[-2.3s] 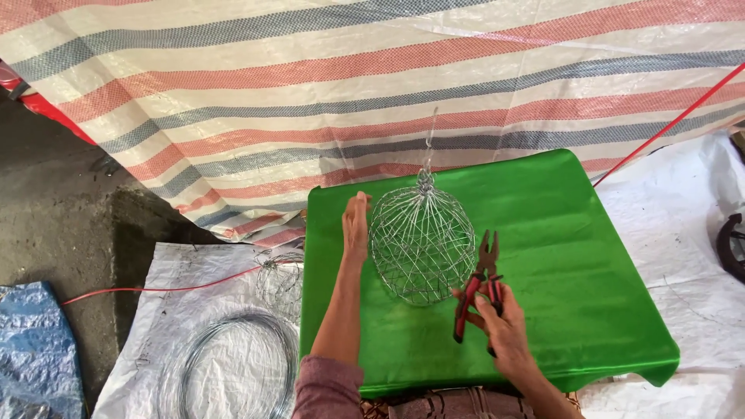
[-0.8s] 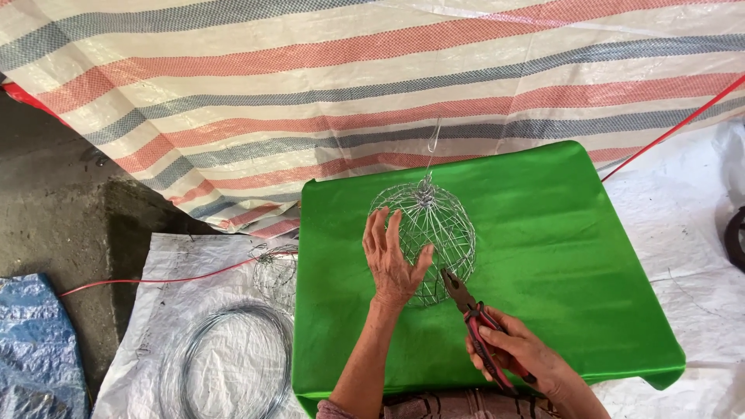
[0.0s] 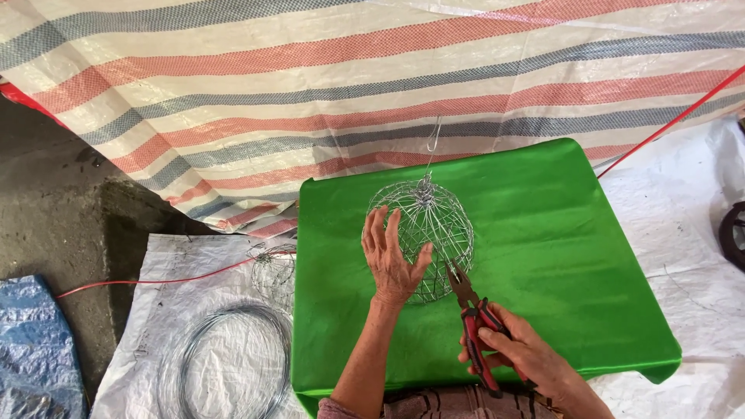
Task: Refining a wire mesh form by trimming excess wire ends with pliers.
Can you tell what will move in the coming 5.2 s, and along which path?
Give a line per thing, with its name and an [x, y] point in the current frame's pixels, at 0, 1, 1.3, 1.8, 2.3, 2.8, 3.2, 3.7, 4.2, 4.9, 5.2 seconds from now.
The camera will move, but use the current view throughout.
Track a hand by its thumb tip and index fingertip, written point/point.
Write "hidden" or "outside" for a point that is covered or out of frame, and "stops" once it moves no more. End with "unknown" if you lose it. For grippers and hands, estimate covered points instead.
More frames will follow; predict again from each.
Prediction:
red and black pliers: [475, 312] [479, 312] [480, 301] [478, 296] [480, 292] [485, 296] [511, 285] [483, 315] [476, 315] stops
left hand: [429, 242]/[399, 213] [430, 241]/[399, 213] [430, 242]/[396, 213] [429, 241]/[395, 211] [430, 240]/[396, 211] [428, 239]/[394, 210] [429, 232]/[392, 201] [429, 224]/[393, 195] stops
right hand: [481, 332]/[467, 323] [484, 331]/[473, 320] [480, 317]/[474, 311] [478, 313]/[472, 307] [475, 311]/[476, 303] [487, 314]/[482, 306] [509, 313]/[505, 289] [489, 339]/[477, 322] [478, 334]/[469, 318] [484, 332]/[472, 314] [473, 333]/[470, 320]

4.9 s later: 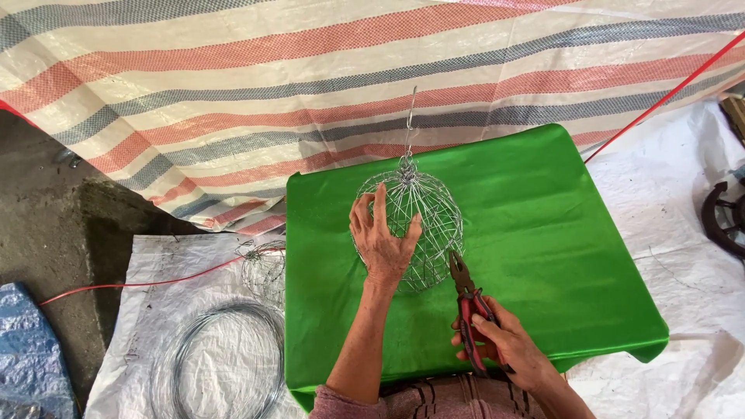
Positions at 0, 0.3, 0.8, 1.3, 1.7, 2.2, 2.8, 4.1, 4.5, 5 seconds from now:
silver wire mesh cage: [409, 229] [408, 229] [408, 227] [413, 217] [419, 223] [425, 223] [419, 223] stops
red and black pliers: [469, 300] [468, 300] [473, 299] [481, 309] [493, 312] [488, 313] [465, 308] [457, 316] [431, 301] [428, 302]
left hand: [417, 214]/[383, 187] [416, 215]/[385, 187] [419, 218]/[386, 191] [402, 203]/[379, 166] [404, 205]/[398, 167] [396, 211]/[386, 174] [408, 282]/[388, 265] [401, 275]/[394, 258] stops
right hand: [475, 320]/[463, 302] [464, 322]/[461, 308] [482, 316]/[468, 303] [493, 329]/[476, 314] [507, 332]/[490, 314] [500, 334]/[483, 321] [477, 327]/[462, 320] [467, 333]/[455, 323] [443, 320]/[431, 312] [434, 324]/[427, 315]

